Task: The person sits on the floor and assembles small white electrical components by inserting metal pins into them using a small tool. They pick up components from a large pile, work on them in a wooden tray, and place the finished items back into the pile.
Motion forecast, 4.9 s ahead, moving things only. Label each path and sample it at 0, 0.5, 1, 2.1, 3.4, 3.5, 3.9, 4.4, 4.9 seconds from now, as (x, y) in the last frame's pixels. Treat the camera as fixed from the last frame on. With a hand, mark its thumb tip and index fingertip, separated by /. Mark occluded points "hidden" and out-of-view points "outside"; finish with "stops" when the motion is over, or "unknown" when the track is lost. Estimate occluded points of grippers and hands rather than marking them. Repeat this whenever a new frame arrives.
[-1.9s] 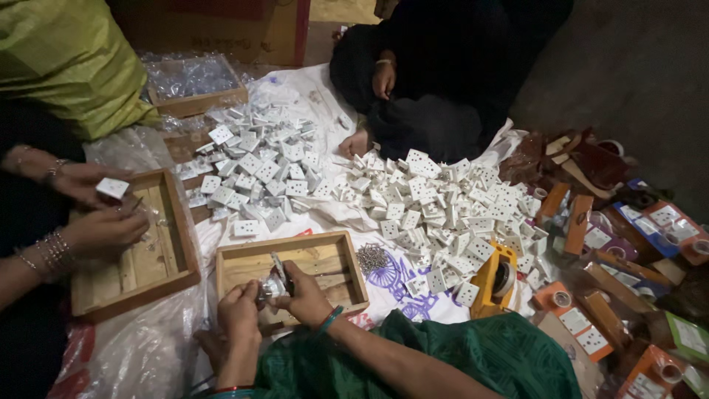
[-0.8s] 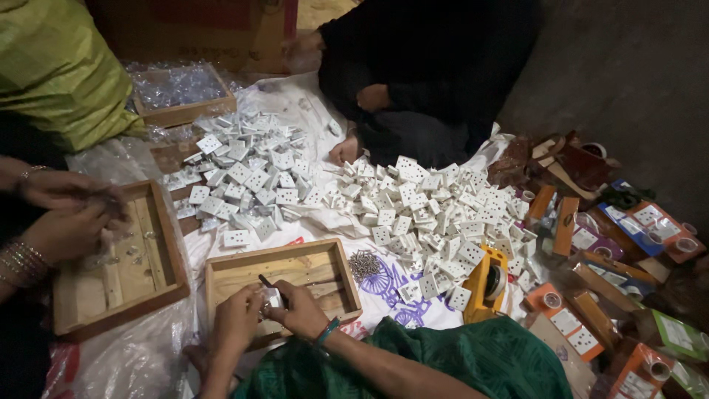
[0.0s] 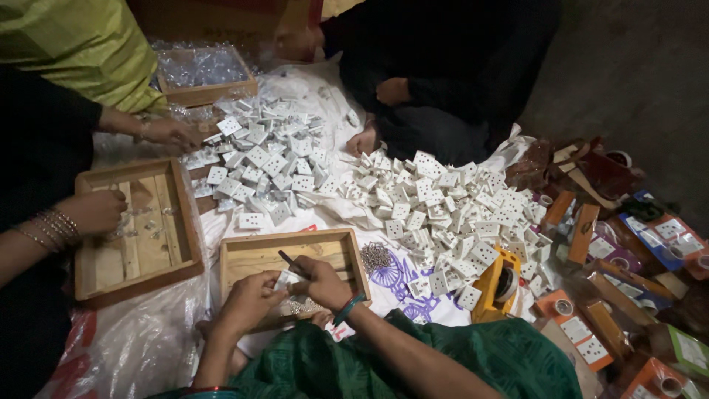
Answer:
thin black hand tool: (292, 264) hidden hidden hidden hidden hidden hidden (316, 266) hidden
white plastic socket: (288, 280) (272, 270) (275, 260) (276, 282) (284, 275) (285, 272) (291, 266) (293, 254) (298, 257)
left hand: (285, 292)/(283, 274) (274, 274)/(265, 270) (267, 256)/(264, 255) (261, 286)/(271, 287) (281, 284)/(272, 256) (279, 282)/(267, 257) (281, 274)/(274, 277) (281, 261)/(283, 270) (285, 263)/(284, 271)
right hand: (292, 290)/(293, 276) (285, 279)/(291, 266) (287, 272)/(284, 259) (287, 288)/(285, 279) (285, 281)/(289, 277) (286, 278)/(291, 276) (282, 277)/(290, 271) (292, 263)/(291, 252) (293, 265)/(297, 242)

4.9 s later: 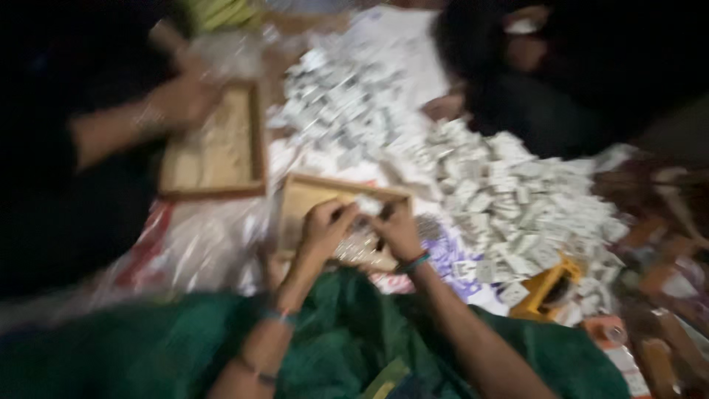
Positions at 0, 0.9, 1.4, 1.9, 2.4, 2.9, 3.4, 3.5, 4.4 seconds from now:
white plastic socket: (369, 207) (350, 228) (353, 231) (353, 229) (352, 227) (361, 208) (375, 196) (381, 185) (379, 191)
left hand: (357, 209)/(352, 217) (338, 213)/(337, 214) (352, 231)/(354, 217) (377, 217)/(370, 215) (347, 207)/(352, 210) (342, 204)/(345, 207) (346, 208)/(350, 207) (352, 208)/(356, 209) (383, 207)/(378, 190)
right hand: (362, 214)/(370, 193) (350, 240)/(358, 206) (359, 245)/(358, 202) (371, 243)/(372, 201) (358, 236)/(356, 212) (363, 220)/(368, 196) (376, 202)/(380, 186) (382, 194)/(385, 190) (380, 198)/(385, 190)

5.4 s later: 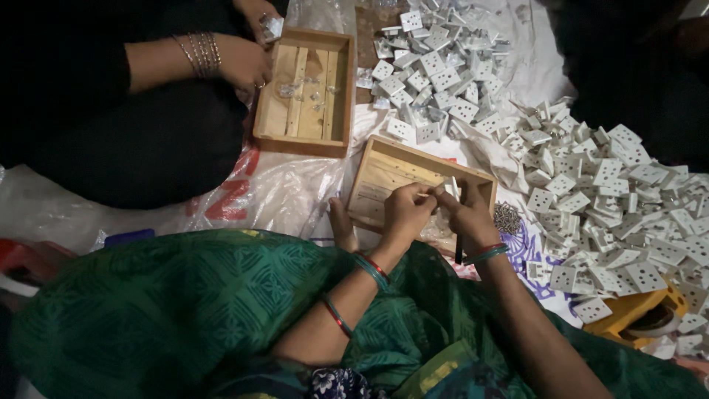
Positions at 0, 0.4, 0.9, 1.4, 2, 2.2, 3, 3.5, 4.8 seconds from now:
thin black hand tool: (460, 238) (460, 247) (463, 246) (456, 228) (447, 209) hidden hidden hidden hidden
white plastic socket: (452, 190) (465, 195) (466, 195) (454, 190) (415, 183) (396, 177) (393, 170) hidden hidden
left hand: (435, 197)/(434, 192) (415, 176)/(413, 176) (370, 150)/(364, 144) (442, 207)/(449, 195) (417, 192)/(413, 179) (402, 178)/(398, 173) (396, 176)/(389, 159) (467, 204)/(468, 179) (363, 104)/(339, 86)
right hand: (439, 194)/(446, 187) (451, 194)/(457, 185) (458, 192)/(460, 190) (452, 196)/(461, 202) (423, 209)/(422, 208) (421, 223)/(422, 220) (410, 163)/(416, 156) (507, 211)/(516, 198) (407, 174)/(407, 159)

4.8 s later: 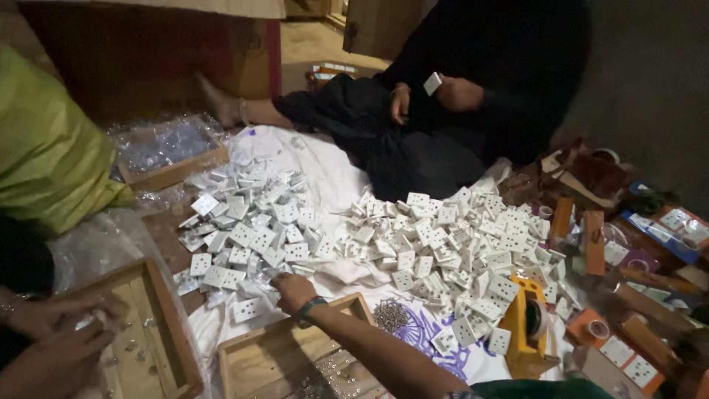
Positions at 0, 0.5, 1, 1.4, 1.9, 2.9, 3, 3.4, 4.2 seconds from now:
thin black hand tool: hidden hidden (298, 328) (322, 335) (312, 314) (332, 346) (335, 351) (328, 325) (312, 333)
white plastic socket: hidden hidden (246, 315) (245, 322) (278, 333) (301, 323) (303, 326) (306, 326) (302, 333)
left hand: (183, 284)/(147, 274) (192, 292)/(132, 281) (270, 320)/(270, 306) (261, 326)/(256, 310) (284, 333)/(285, 319) (295, 337)/(294, 317) (308, 347)/(285, 314) (313, 355)/(296, 315) (292, 357)/(293, 320)
right hand: (280, 299)/(273, 283) (285, 269)/(289, 258) (256, 309)/(267, 318) (310, 322)/(294, 319) (322, 324)/(313, 329) (319, 338)/(315, 305) (316, 341)/(305, 315) (314, 341)/(304, 322) (297, 356)/(303, 318)

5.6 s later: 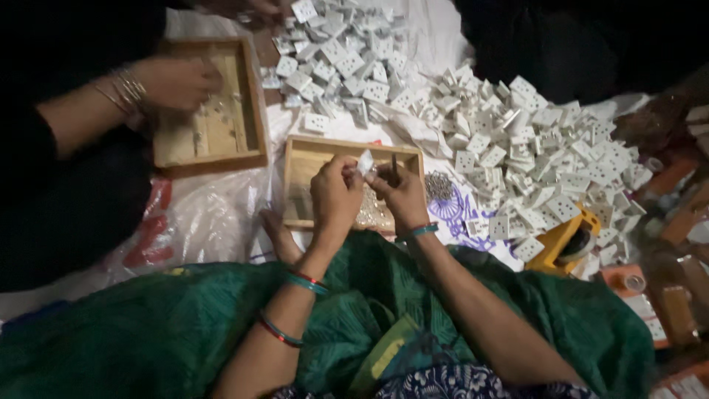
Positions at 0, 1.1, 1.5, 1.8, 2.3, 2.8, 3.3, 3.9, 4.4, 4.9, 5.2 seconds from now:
thin black hand tool: (394, 172) (385, 166) (360, 184) (370, 180) (367, 184) (378, 197) (379, 199) (379, 179) (382, 177) (388, 182) (387, 184)
white plastic socket: (366, 164) (352, 179) (345, 180) (353, 180) (354, 179) (354, 171) (355, 175) (355, 170) (356, 173) (364, 171) (366, 170)
left hand: (357, 174)/(353, 165) (342, 174)/(342, 170) (342, 177)/(337, 164) (340, 178)/(337, 167) (344, 173)/(341, 170) (332, 154)/(336, 156) (335, 168)/(339, 166) (347, 177)/(344, 172) (341, 170)/(340, 168) (353, 181)/(345, 169) (343, 171)/(343, 173)
right hand: (368, 179)/(373, 177) (363, 175)/(368, 170) (346, 195)/(355, 178) (351, 188)/(357, 180) (350, 186)/(361, 169) (361, 185)/(356, 173) (363, 184)/(362, 174) (354, 179)/(361, 169) (360, 172)/(356, 174) (367, 172)/(368, 172) (371, 168)/(372, 169)

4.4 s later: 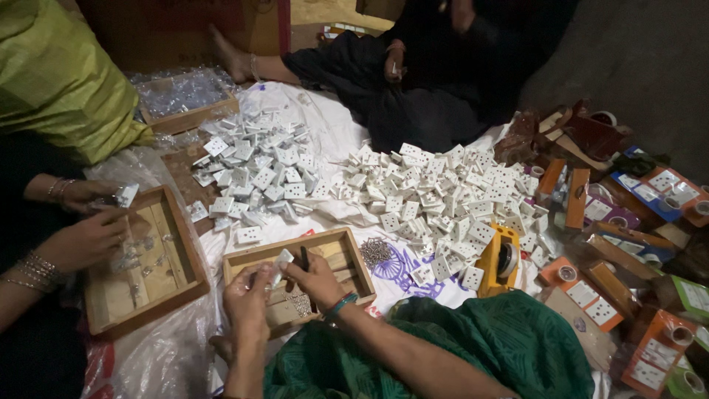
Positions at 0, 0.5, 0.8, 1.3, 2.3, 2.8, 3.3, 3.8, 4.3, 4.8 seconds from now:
thin black hand tool: (305, 262) (314, 264) (312, 267) (306, 286) hidden hidden hidden hidden hidden (285, 274)
white plastic socket: (281, 266) (289, 262) (289, 261) (280, 282) hidden hidden hidden hidden hidden hidden
left hand: (268, 269)/(268, 266) (282, 274)/(272, 265) (269, 269)/(269, 270) (246, 269)/(247, 269) (235, 277)/(230, 258) (251, 269)/(231, 261) (254, 277)/(244, 258) (253, 254)/(259, 257) (256, 256)/(261, 254) (260, 255)/(249, 249)
right hand: (282, 265)/(281, 267) (291, 262)/(293, 261) (292, 258)/(294, 258) (280, 274)/(290, 281) (311, 285)/(321, 273) (319, 285)/(332, 279) (381, 200)/(393, 196) (293, 188)/(296, 181) (272, 208)/(274, 194) (241, 245)/(245, 247)

